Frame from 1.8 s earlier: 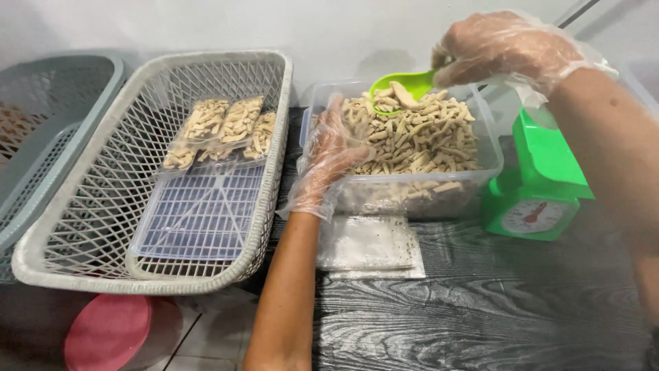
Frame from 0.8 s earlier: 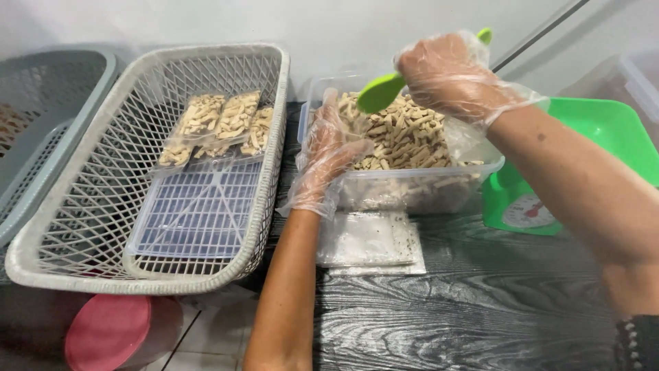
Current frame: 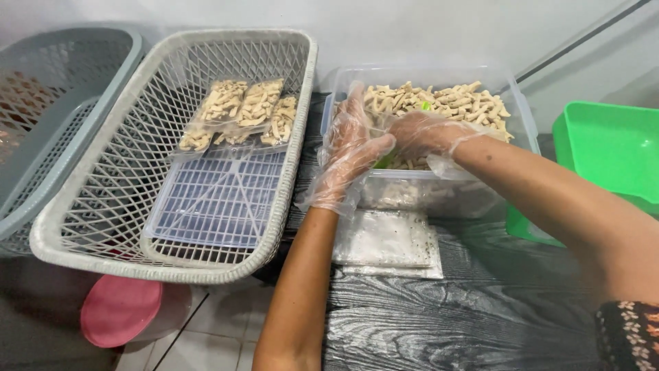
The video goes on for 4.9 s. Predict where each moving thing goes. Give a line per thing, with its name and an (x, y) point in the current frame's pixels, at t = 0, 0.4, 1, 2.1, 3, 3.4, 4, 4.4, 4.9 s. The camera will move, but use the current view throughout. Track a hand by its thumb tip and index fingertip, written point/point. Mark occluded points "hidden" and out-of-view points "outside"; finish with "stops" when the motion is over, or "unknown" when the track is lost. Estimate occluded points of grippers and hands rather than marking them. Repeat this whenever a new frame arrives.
lime green plastic scoop: (389, 157) (400, 156) (407, 158) (408, 80) (384, 153) (395, 161) (441, 127) (437, 67) (383, 82)
right hand: (395, 152)/(394, 149) (417, 156)/(415, 150) (416, 146)/(420, 150) (440, 57)/(462, 76) (417, 131)/(403, 135) (418, 158)/(409, 157) (470, 120)/(453, 116) (476, 47)/(486, 62) (407, 66)/(445, 86)

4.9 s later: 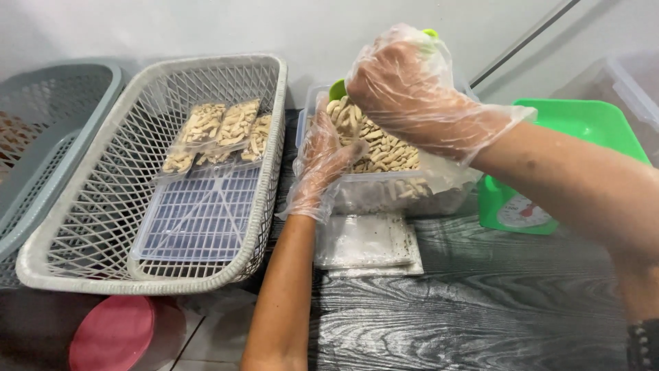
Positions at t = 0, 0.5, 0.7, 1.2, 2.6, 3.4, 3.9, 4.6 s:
lime green plastic scoop: (343, 89) (384, 91) (382, 154) (381, 184) stops
small clear plastic snack bag: (347, 128) (345, 129) (347, 126) (348, 131) (349, 122) (362, 124) (410, 137) (473, 202)
left hand: (367, 136)/(321, 92) (370, 141)/(327, 91) (370, 138)/(335, 88) (371, 137)/(336, 90) (377, 139)/(335, 88) (374, 144)/(356, 107) (441, 178)/(421, 97) (466, 227)/(449, 180)
right hand: (364, 73)/(398, 88) (416, 79)/(423, 92) (407, 136)/(410, 140) (362, 138)/(357, 132) (356, 98)/(363, 97) (371, 101)/(384, 96) (412, 80)/(427, 87) (493, 189)/(500, 169)

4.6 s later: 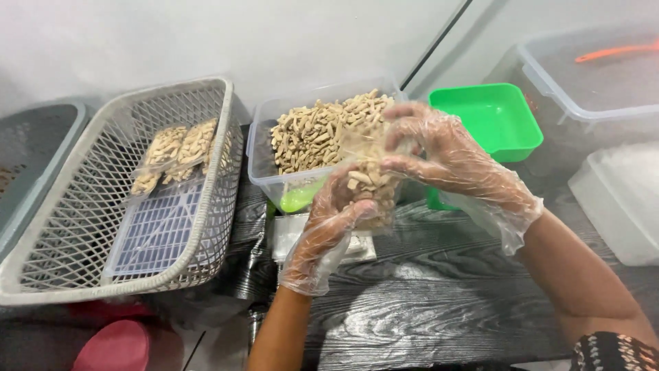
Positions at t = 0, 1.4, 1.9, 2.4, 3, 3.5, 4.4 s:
small clear plastic snack bag: (371, 180) (394, 228) (427, 201) (495, 91) (490, 127) (492, 126) (496, 125)
left hand: (376, 204)/(364, 166) (396, 213)/(389, 216) (430, 228)/(409, 180) (463, 113)/(461, 82) (469, 160)/(467, 126) (423, 180)/(419, 157) (398, 212)/(397, 192)
right hand: (380, 166)/(388, 149) (391, 210)/(400, 205) (434, 174)/(439, 166) (544, 93)/(563, 90) (525, 160)/(535, 162) (564, 165)/(576, 169) (526, 136)/(529, 139)

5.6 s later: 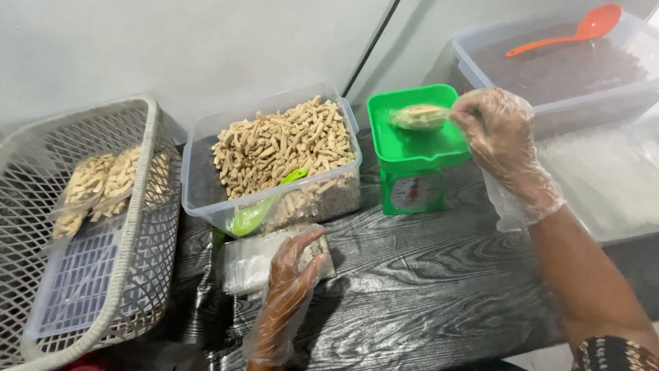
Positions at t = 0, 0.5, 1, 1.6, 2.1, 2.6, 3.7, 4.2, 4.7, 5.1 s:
small clear plastic snack bag: (420, 117) (361, 179) (310, 271) (314, 274) (321, 268) (316, 273) (311, 267) (311, 264) (305, 267) (159, 265)
left hand: (324, 254)/(325, 232) (288, 247)/(298, 231) (295, 243)/(299, 229) (296, 250)/(300, 243) (288, 243)/(297, 243) (283, 245)/(290, 255) (286, 247)/(286, 256) (295, 258)/(294, 242) (304, 278)/(297, 237) (97, 341)/(98, 260)
right hand: (455, 109)/(458, 113) (405, 138)/(417, 134) (305, 227)/(307, 218) (309, 238)/(317, 242) (314, 227)/(322, 233) (311, 233)/(317, 239) (311, 235)/(320, 240) (312, 226)/(321, 233) (300, 236)/(304, 243) (191, 236)/(184, 239)

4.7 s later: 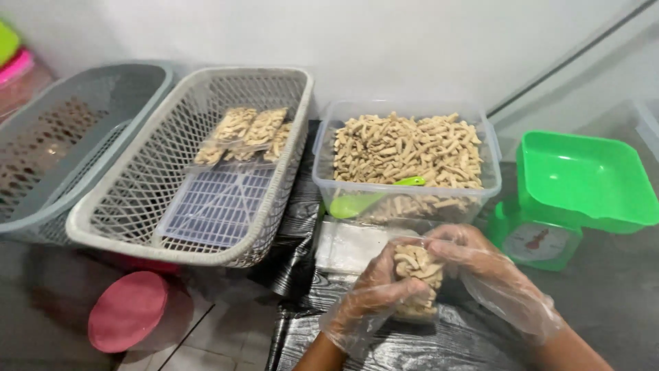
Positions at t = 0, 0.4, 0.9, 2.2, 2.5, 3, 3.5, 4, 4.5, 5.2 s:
small clear plastic snack bag: (417, 276) (353, 218) (231, 107) (276, 120) stops
small clear plastic snack bag: hidden hidden hidden (369, 255) (369, 255) (361, 254) (361, 239) (367, 262) (367, 260) (375, 318)
left hand: (424, 286)/(418, 244) (324, 268)/(329, 202) (177, 133)/(147, 74) (344, 249)/(350, 217) (345, 272)/(347, 232) (322, 266)/(323, 229) (342, 264)/(306, 231) (366, 282)/(303, 212) (381, 308)/(330, 222) (394, 320)/(391, 266)
right hand: (428, 245)/(425, 252) (379, 209)/(367, 210) (228, 77)/(236, 84) (367, 233)/(384, 225) (385, 274)/(393, 250) (381, 273)/(385, 249) (395, 246)/(399, 250) (382, 297)/(382, 271) (383, 274)/(383, 261) (389, 318)/(388, 320)

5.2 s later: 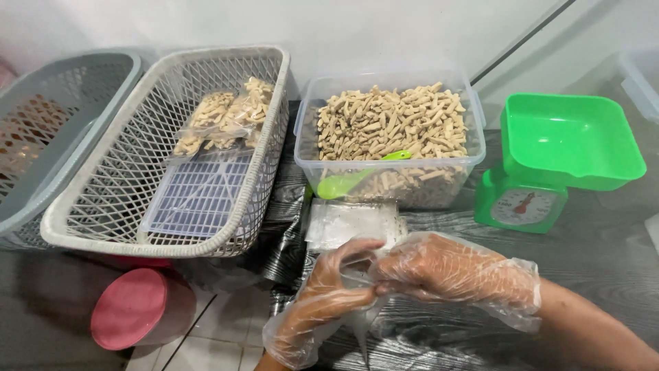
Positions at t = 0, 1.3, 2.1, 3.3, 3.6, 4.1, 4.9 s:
lime green plastic scoop: (359, 176) hidden (388, 144) (335, 75) (363, 118) (362, 111) (392, 122)
small clear plastic snack bag: (362, 289) (327, 114) (322, 114) (335, 116) (329, 114) (319, 109) (329, 115)
left hand: (387, 289)/(381, 237) (344, 117)/(324, 85) (348, 129)/(337, 88) (362, 128)/(331, 82) (353, 127)/(327, 83) (346, 122)/(322, 83) (346, 132)/(330, 84)
right hand: (381, 288)/(381, 290) (368, 145)/(370, 140) (407, 141)/(408, 130) (354, 64)/(376, 86) (394, 109)/(398, 111) (366, 144)/(360, 145) (423, 120)/(419, 111)

